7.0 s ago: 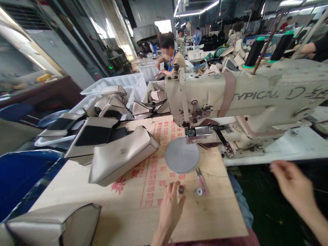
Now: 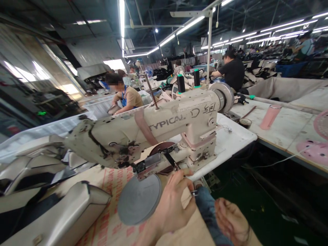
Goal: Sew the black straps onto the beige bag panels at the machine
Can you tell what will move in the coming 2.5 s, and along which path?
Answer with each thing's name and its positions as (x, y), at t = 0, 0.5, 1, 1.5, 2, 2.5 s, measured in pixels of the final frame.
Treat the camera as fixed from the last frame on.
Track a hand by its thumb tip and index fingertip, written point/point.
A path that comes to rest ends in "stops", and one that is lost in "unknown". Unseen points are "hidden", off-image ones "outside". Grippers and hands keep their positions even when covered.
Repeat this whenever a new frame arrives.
silver metal bobbin: (194, 193) (205, 192) (193, 189) (234, 200) hidden hidden
left hand: (189, 199)/(194, 195) (199, 199)/(204, 195) (189, 191)/(193, 190) (231, 198)/(235, 198) (220, 156)/(224, 149) (227, 154)/(226, 148)
right hand: (221, 204)/(217, 215) (215, 212)/(205, 210) unknown

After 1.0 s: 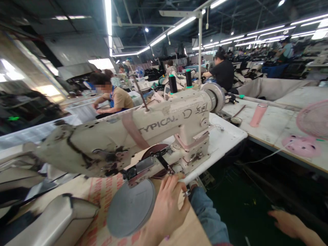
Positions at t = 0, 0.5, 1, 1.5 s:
silver metal bobbin: (187, 193) (228, 199) hidden hidden
left hand: (183, 195)/(187, 194) (225, 197)/(229, 197) (213, 155)/(216, 148) (220, 153)/(219, 147)

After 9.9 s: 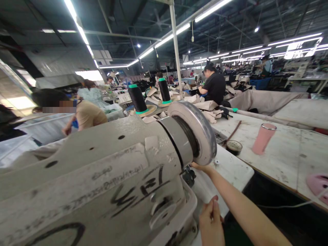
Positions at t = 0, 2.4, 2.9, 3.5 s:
left hand: (216, 200)/(217, 197) (217, 204)/(221, 205) stops

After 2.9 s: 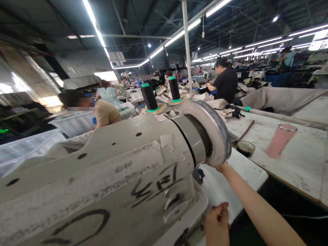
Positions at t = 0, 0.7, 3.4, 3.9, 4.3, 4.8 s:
right hand: (197, 158)/(198, 160) (200, 165)/(202, 167) unknown

